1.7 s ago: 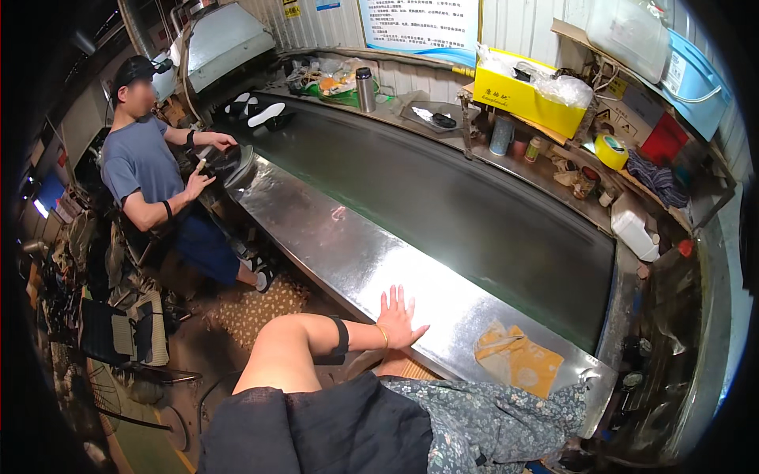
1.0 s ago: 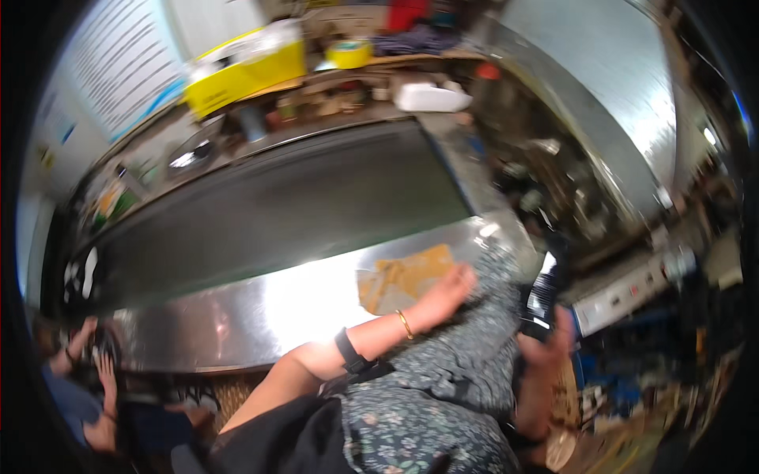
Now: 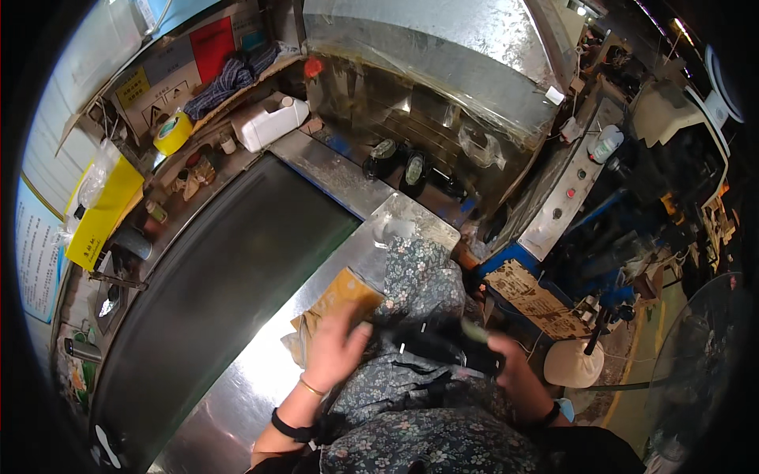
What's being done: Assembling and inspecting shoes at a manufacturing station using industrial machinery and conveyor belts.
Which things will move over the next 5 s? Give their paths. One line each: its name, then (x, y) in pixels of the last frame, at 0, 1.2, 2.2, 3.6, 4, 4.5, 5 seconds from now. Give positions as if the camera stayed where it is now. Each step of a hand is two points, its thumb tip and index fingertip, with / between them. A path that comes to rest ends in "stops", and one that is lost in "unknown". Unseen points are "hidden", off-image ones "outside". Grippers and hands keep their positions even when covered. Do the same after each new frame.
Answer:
black shoe with white sole: (436, 344) (419, 173) stops
left hand: (366, 335)/(355, 310) (326, 348)/(313, 328) (314, 340)/(302, 319) (304, 341)/(294, 320) stops
right hand: (486, 345)/(473, 330) (444, 180)/(439, 177) (445, 363)/(442, 356) (439, 357)/(439, 354) (435, 355)/(435, 352) stops

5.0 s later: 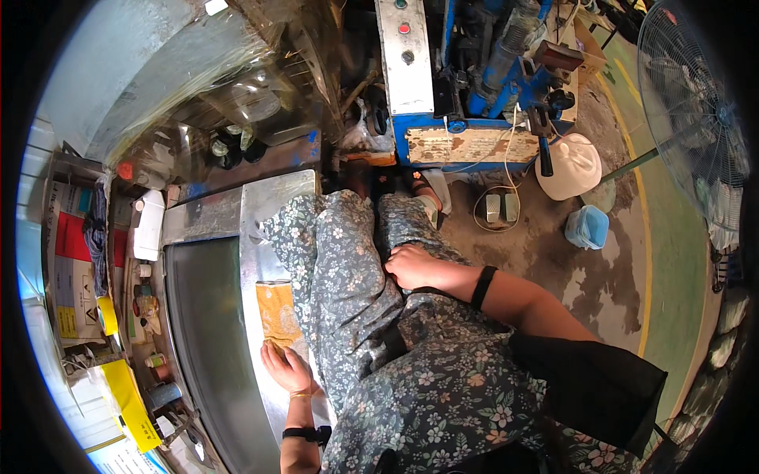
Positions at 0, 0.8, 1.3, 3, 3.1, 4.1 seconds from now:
black shoe with white sole: hidden hidden outside outside outside (252, 381)
left hand: (287, 351)/(269, 343) (299, 349)/(277, 338) (308, 372)/(284, 365) outside outside (311, 331)/(323, 298)
right hand: (400, 278)/(396, 274) (416, 265)/(406, 260) (410, 262)/(397, 249) (422, 240)/(423, 232) (420, 240)/(421, 232) (304, 305)/(284, 244)

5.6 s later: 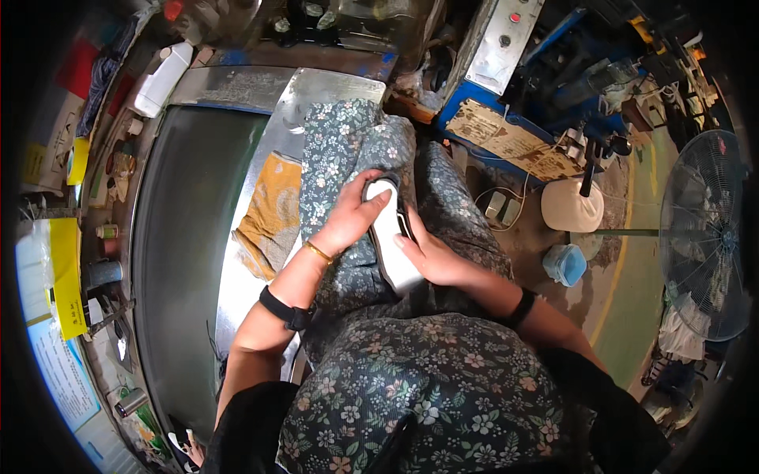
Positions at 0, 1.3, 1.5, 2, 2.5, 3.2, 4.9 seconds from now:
black shoe with white sole: (393, 235) (377, 232) (368, 240) (369, 369) (349, 266) (665, 77) (645, 65)
left hand: (385, 190)/(381, 172) (355, 162)/(361, 174) (340, 167)/(360, 172) (388, 388)/(375, 315) (299, 220)/(319, 206) (386, 268)/(394, 255) (395, 247)/(399, 241)
right hand: (395, 228)/(405, 199) (367, 146)/(376, 149) (376, 157)/(370, 157) (391, 405)/(340, 332) (335, 261)/(337, 204) (654, 99)/(668, 76) (645, 86)/(648, 61)

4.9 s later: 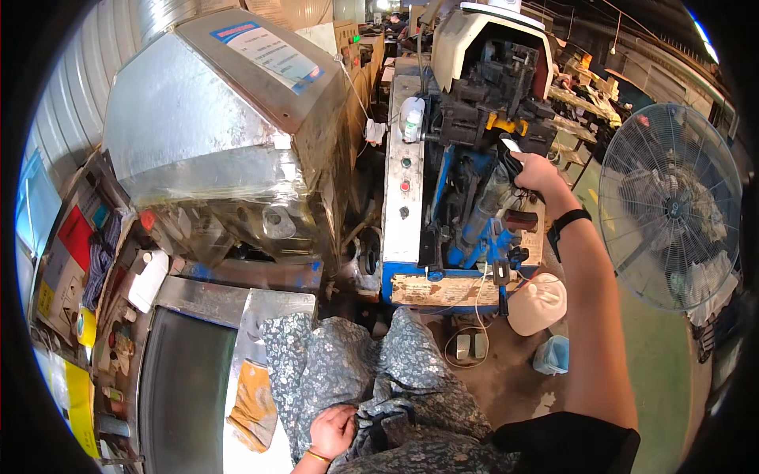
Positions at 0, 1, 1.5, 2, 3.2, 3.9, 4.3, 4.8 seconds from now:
black shoe with white sole: (511, 159) hidden hidden hidden hidden hidden (520, 178) (520, 178)
black shoe with white sole: hidden outside outside outside outside outside (308, 453) (334, 423)
left hand: (353, 417)/(355, 412) outside outside outside outside outside (287, 378)/(313, 374) (329, 385)/(313, 365)

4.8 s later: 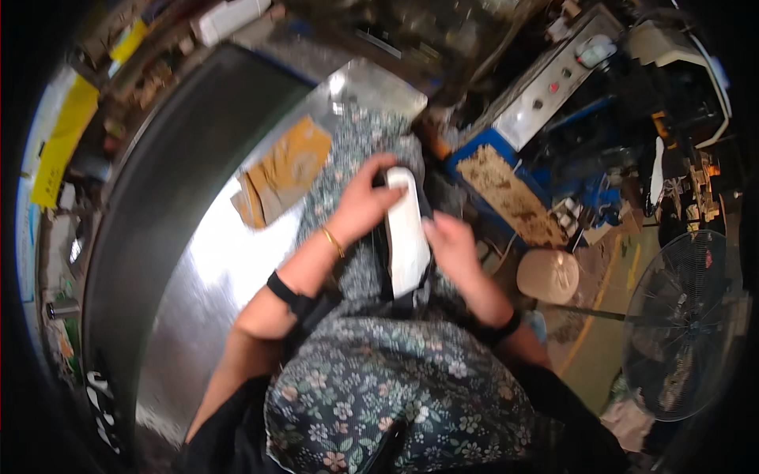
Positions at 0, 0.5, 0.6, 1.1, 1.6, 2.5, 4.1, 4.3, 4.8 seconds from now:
black shoe with white sole: (656, 172) (656, 172) (656, 172) (656, 172) (656, 172) (656, 172) (422, 116) (413, 67) (421, 54)
black shoe with white sole: (403, 233) (395, 237) (398, 235) (380, 226) (389, 225) (344, 183) (289, 170) (278, 187) (577, 137)
left hand: (402, 192)/(396, 163) (398, 198)/(384, 182) (400, 196)/(387, 181) (369, 184)/(361, 199) (367, 200)/(365, 197) (335, 209)/(313, 172) (288, 207)/(259, 170) (283, 193)/(262, 170) (379, 245)/(387, 208)
right hand: (425, 228)/(418, 223) (404, 216)/(414, 225) (407, 218)/(410, 227) (393, 217)/(404, 220) (413, 212)/(412, 220) (457, 116)/(448, 108) (449, 145)/(438, 134) (392, 94)/(405, 82) (566, 195)/(593, 155)

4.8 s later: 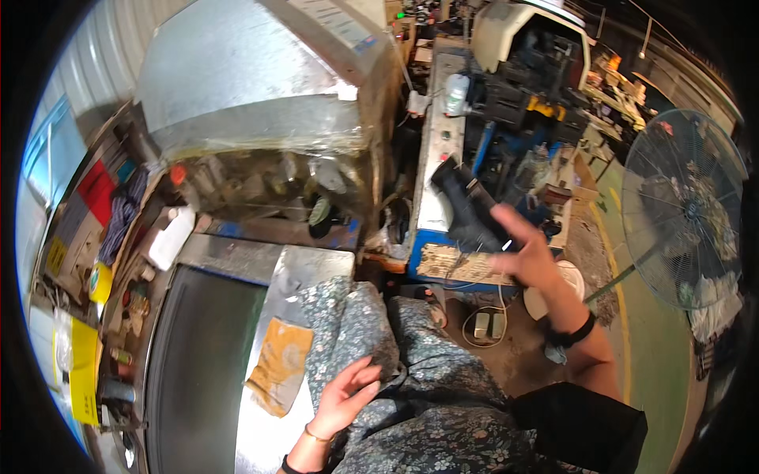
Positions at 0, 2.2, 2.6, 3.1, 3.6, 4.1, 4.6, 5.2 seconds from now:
black shoe with white sole: (472, 211) (552, 120) (560, 120) (559, 120) (555, 115) (554, 115) (559, 126) (461, 238)
left hand: (373, 389)/(365, 360) (350, 373)/(357, 359) (339, 382)/(338, 368) (167, 425)/(164, 412) (289, 405)/(290, 389) (325, 400)/(321, 389) (336, 393)/(335, 382) (362, 329)/(360, 311)
right hand: (491, 264)/(494, 213) (548, 136)/(552, 118) (551, 134)/(559, 115) (552, 129)/(558, 110) (550, 129)/(554, 110) (548, 126)/(562, 114) (553, 145)/(570, 128) (460, 297)/(492, 254)

